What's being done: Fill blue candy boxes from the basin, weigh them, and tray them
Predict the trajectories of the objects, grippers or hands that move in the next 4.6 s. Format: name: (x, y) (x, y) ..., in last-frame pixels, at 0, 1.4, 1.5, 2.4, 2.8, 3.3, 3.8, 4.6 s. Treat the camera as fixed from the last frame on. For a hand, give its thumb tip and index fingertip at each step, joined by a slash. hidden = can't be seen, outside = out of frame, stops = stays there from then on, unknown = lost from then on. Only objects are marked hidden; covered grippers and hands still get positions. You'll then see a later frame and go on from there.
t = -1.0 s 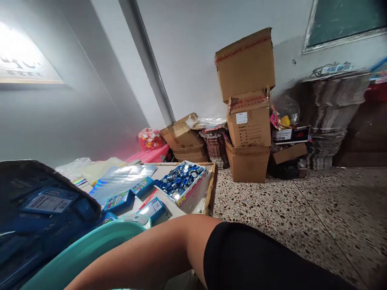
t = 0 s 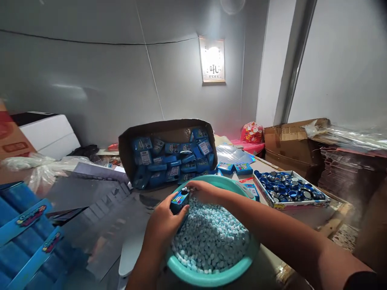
blue candy box: (180, 201) (181, 202) (181, 202) (178, 201) (179, 199) (180, 201) (184, 202) (185, 206)
handful of pale blue candies: hidden hidden hidden hidden hidden (202, 222) (192, 176) (188, 183)
left hand: (186, 205)/(179, 193) (186, 205)/(180, 193) (186, 205)/(179, 193) (180, 199)/(176, 190) (181, 199)/(179, 190) (183, 200)/(180, 191) (188, 205)/(189, 194) (190, 207)/(191, 196)
right hand: (191, 194)/(185, 195) (192, 186)/(191, 191) (189, 187)/(187, 191) unknown

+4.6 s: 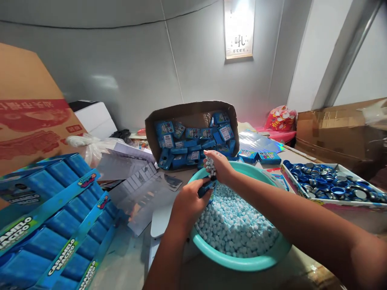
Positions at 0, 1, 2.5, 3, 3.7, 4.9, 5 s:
left hand: (212, 189)/(213, 178) (209, 187)/(210, 178) (208, 188)/(211, 177) (207, 186)/(203, 175) (203, 186)/(199, 172) stops
right hand: (204, 151)/(207, 155) (206, 152)/(205, 155) (205, 151)/(204, 157) (204, 155)/(203, 161) (200, 157)/(201, 164) (202, 155)/(205, 167) (202, 158)/(205, 169)

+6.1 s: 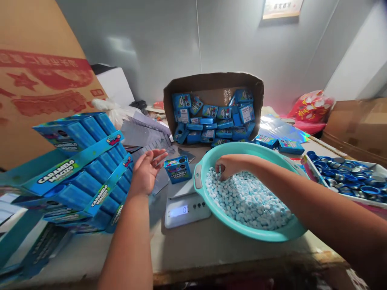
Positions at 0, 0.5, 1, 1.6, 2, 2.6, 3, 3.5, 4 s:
blue candy box: (178, 169) (178, 169) (178, 169) (178, 165) (191, 158) (194, 162) (179, 169) stops
left hand: (154, 150)/(159, 153) (141, 148)/(147, 153) (137, 148)/(143, 154) (183, 166)/(175, 157) (191, 171)/(201, 166) (190, 168)/(189, 155) (181, 167)/(174, 156) (146, 148)/(154, 150) (147, 148)/(155, 150)
right hand: (223, 182)/(217, 174) (224, 168)/(219, 167) (222, 166)/(219, 165) (220, 164)/(216, 162) (219, 168)/(216, 168) (221, 173)/(217, 174) (220, 175)/(217, 174) (224, 180)/(222, 177) (225, 181)/(223, 178)

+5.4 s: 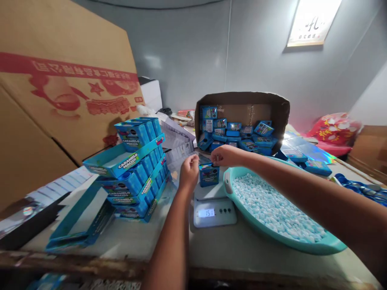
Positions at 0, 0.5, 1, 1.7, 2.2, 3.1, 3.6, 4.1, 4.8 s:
left hand: (198, 155)/(199, 156) (194, 154)/(192, 153) (196, 156)/(193, 154) (199, 158)/(199, 156) (195, 157)/(197, 156) (204, 236)/(202, 237) (212, 172)/(210, 172) (192, 163)/(191, 164) (187, 174)/(188, 170)
right hand: (215, 165)/(213, 165) (241, 182)/(239, 179) (247, 196)/(247, 196) (251, 185)/(251, 186) (214, 162)/(215, 161) (276, 200)/(273, 203) (268, 190)/(266, 192) (215, 165)/(214, 167) (252, 186)/(247, 188)

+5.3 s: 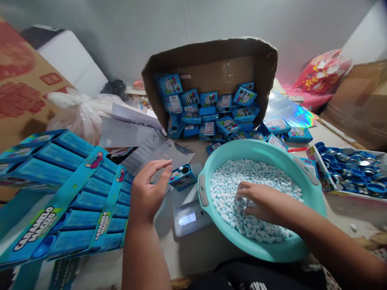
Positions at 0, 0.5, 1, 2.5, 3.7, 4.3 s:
left hand: (170, 167)/(172, 164) (171, 168)/(174, 164) (181, 168)/(182, 167) (173, 180)/(168, 169) (186, 181)/(177, 168) (143, 180)/(145, 175)
right hand: (246, 211)/(238, 205) (246, 206)/(244, 210) (246, 206)/(244, 210) (244, 201)/(243, 204) (246, 205)/(241, 202) (244, 198)/(244, 204)

